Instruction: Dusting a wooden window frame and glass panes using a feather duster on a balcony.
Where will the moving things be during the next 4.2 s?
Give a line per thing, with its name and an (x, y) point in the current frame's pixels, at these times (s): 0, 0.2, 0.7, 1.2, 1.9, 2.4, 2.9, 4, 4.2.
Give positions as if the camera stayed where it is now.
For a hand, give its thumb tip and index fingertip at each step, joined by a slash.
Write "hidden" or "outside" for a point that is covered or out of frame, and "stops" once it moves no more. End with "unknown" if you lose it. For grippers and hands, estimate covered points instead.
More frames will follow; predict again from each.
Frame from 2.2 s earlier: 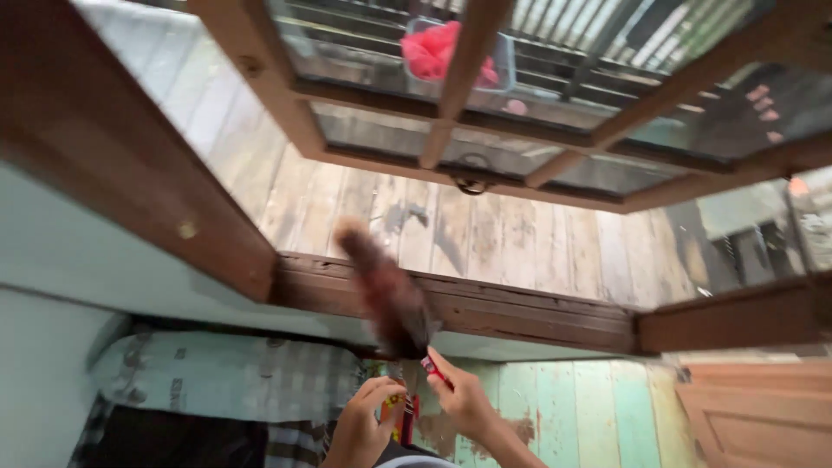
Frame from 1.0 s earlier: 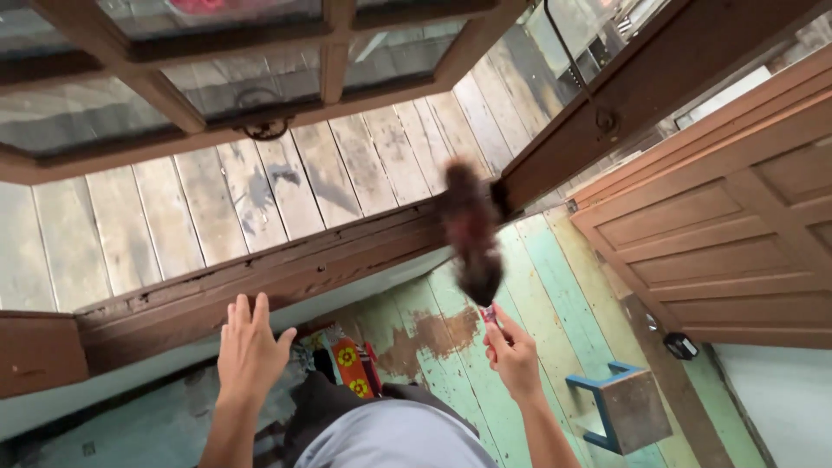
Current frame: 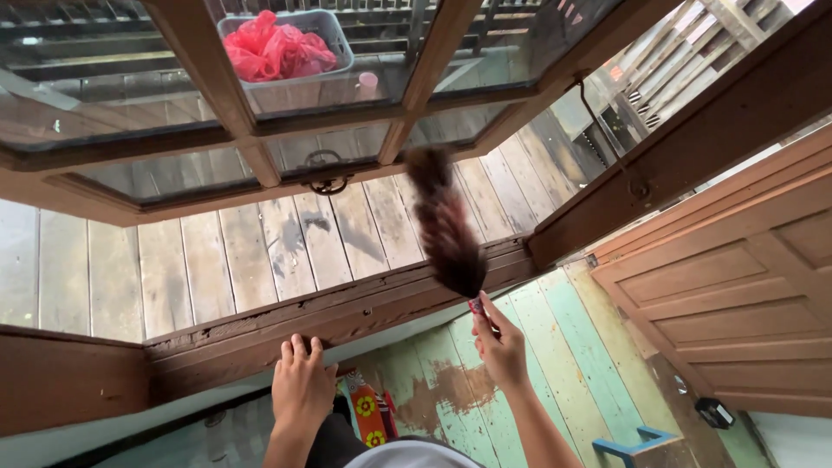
brown feather duster with red handle: (451, 241) (395, 259) (378, 261) (416, 286) (453, 314) (439, 306) (340, 284) (113, 247) (110, 296)
left hand: (336, 368)/(313, 337) (336, 366)/(313, 338) (333, 365)/(314, 336) (325, 226)/(304, 213) (329, 202)/(321, 196) (346, 209)/(334, 200) (327, 334)/(332, 321) (289, 399)/(294, 394) (280, 405)/(287, 398)
right hand: (478, 320)/(482, 293) (446, 338)/(445, 308) (420, 348)/(420, 317) (462, 368)/(462, 337) (478, 404)/(483, 377) (471, 396)/(475, 366) (402, 354)/(400, 326) (315, 338)/(291, 298) (318, 357)/(296, 321)

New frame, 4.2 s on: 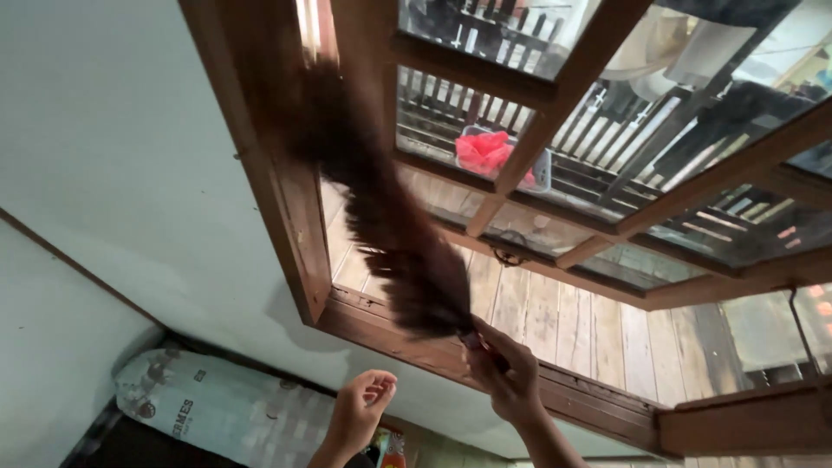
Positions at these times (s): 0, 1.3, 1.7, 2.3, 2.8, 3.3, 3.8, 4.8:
brown feather duster with red handle: (397, 234) (646, 373) outside (567, 428) (625, 465) (556, 433) (453, 370) (412, 293)
right hand: (474, 353)/(475, 319) outside outside outside outside outside (466, 464)/(459, 445) (468, 459)/(452, 457)

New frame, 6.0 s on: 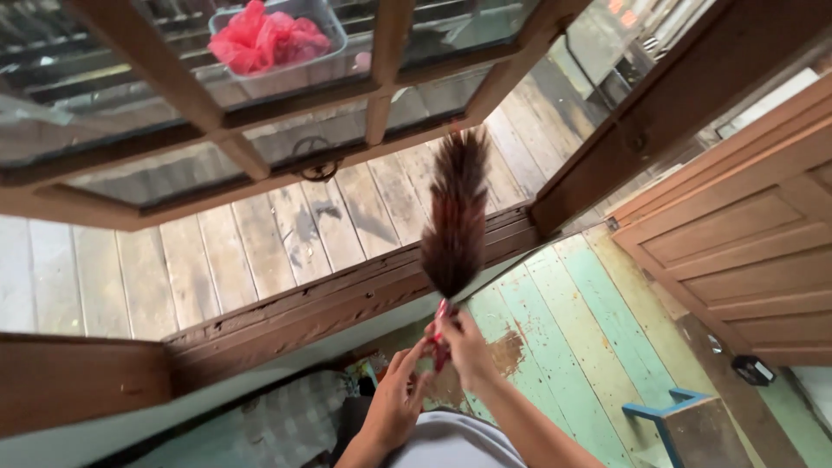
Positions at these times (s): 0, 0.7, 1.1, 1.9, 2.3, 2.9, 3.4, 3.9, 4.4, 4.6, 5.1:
brown feather duster with red handle: (455, 237) (534, 212) (518, 181) (512, 163) (499, 172) (488, 169) (466, 166) (409, 141) (391, 207) (344, 224) (245, 225)
left hand: (427, 372)/(422, 341) (386, 366)/(390, 358) (397, 355)/(400, 348) (363, 375)/(367, 363) (354, 363)/(373, 357) unknown
right hand: (439, 318)/(432, 324) (553, 307)/(549, 296) (543, 291)/(538, 272) (517, 266)/(503, 254) (518, 275)/(504, 276) (518, 273)/(514, 254) (510, 281)/(503, 267) (497, 270)/(504, 235) (446, 295)/(445, 273) (422, 298)/(420, 270) (354, 282)/(346, 251)

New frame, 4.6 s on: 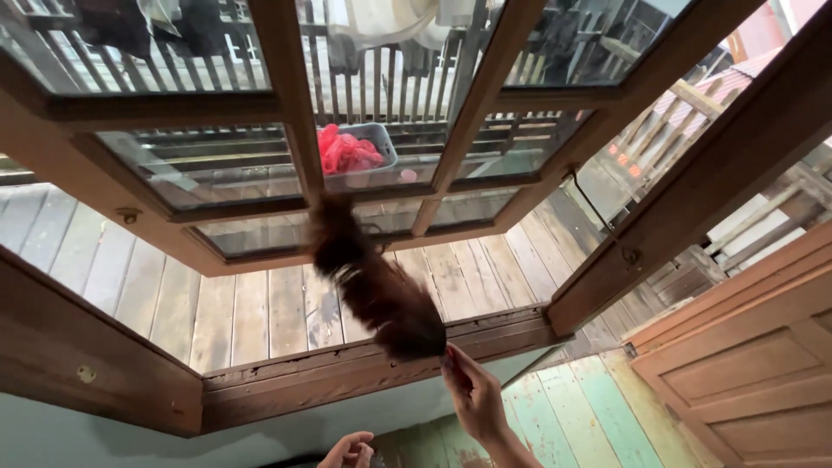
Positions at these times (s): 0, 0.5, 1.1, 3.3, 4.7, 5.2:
brown feather duster with red handle: (386, 294) (312, 278) (268, 213) (506, 182) (506, 323) (498, 365)
left hand: (367, 444)/(375, 435) (354, 448)/(362, 441) (330, 454)/(338, 449) (327, 446)/(333, 439) (377, 451)/(383, 442) (389, 454)/(396, 444)
right hand: (444, 371)/(445, 345) (389, 341)/(387, 315) (368, 303)/(363, 272) (450, 271)/(452, 277) (521, 397)/(534, 381) (532, 457)/(537, 431)

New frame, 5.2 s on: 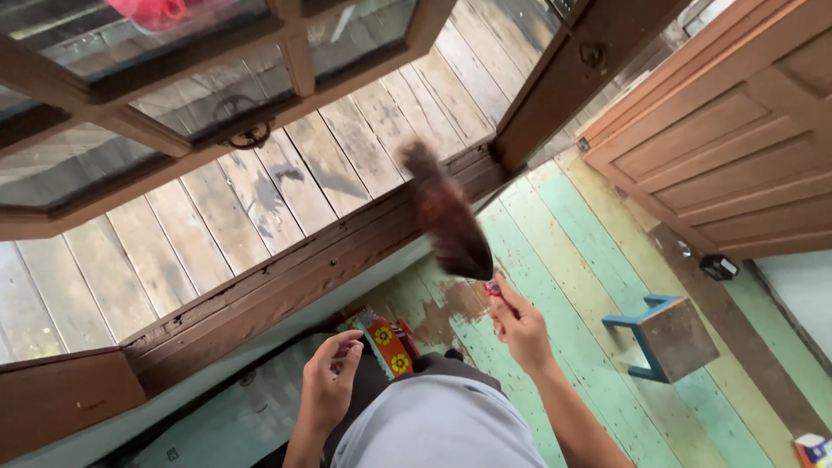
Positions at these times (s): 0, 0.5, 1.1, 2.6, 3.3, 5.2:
brown feather duster with red handle: (449, 224) (436, 230) (295, 307) (366, 253) (348, 256) (422, 224)
left hand: (356, 348)/(361, 335) (367, 349)/(372, 336) (343, 365)/(340, 348) (169, 364)/(180, 353) (166, 374)/(153, 330) unknown
right hand: (497, 304)/(498, 276) (489, 306)/(490, 280) (382, 346)/(372, 324) (435, 325)/(427, 299) (417, 328)/(409, 302) (478, 296)/(479, 275)

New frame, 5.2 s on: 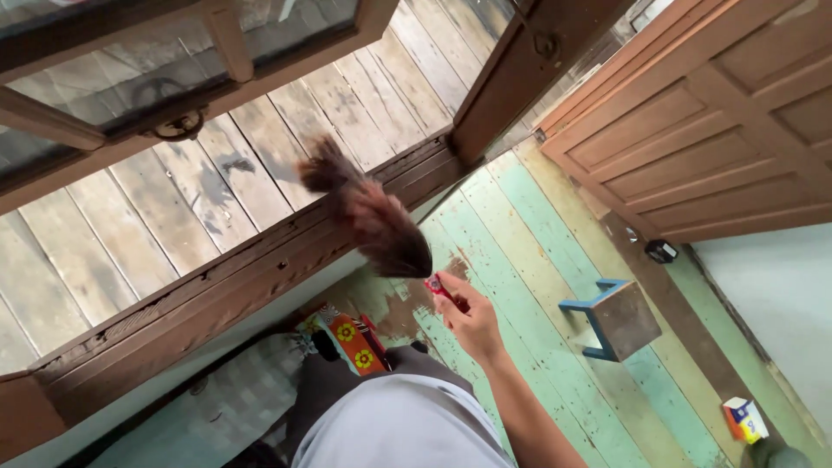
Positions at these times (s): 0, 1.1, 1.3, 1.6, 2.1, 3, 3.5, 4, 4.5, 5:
brown feather duster with red handle: (380, 224) (395, 234) (365, 247) (400, 236) (380, 234) (332, 273) (206, 338) (94, 415) (171, 349) (319, 263)
right hand: (440, 297)/(441, 274) (422, 316)/(414, 313) (411, 328)/(392, 329) (421, 334)/(408, 333) (445, 328)/(431, 325) (382, 297)/(376, 288) (342, 316)/(337, 308) (334, 324)/(329, 318) (339, 337)/(335, 333) (358, 343)/(358, 343)

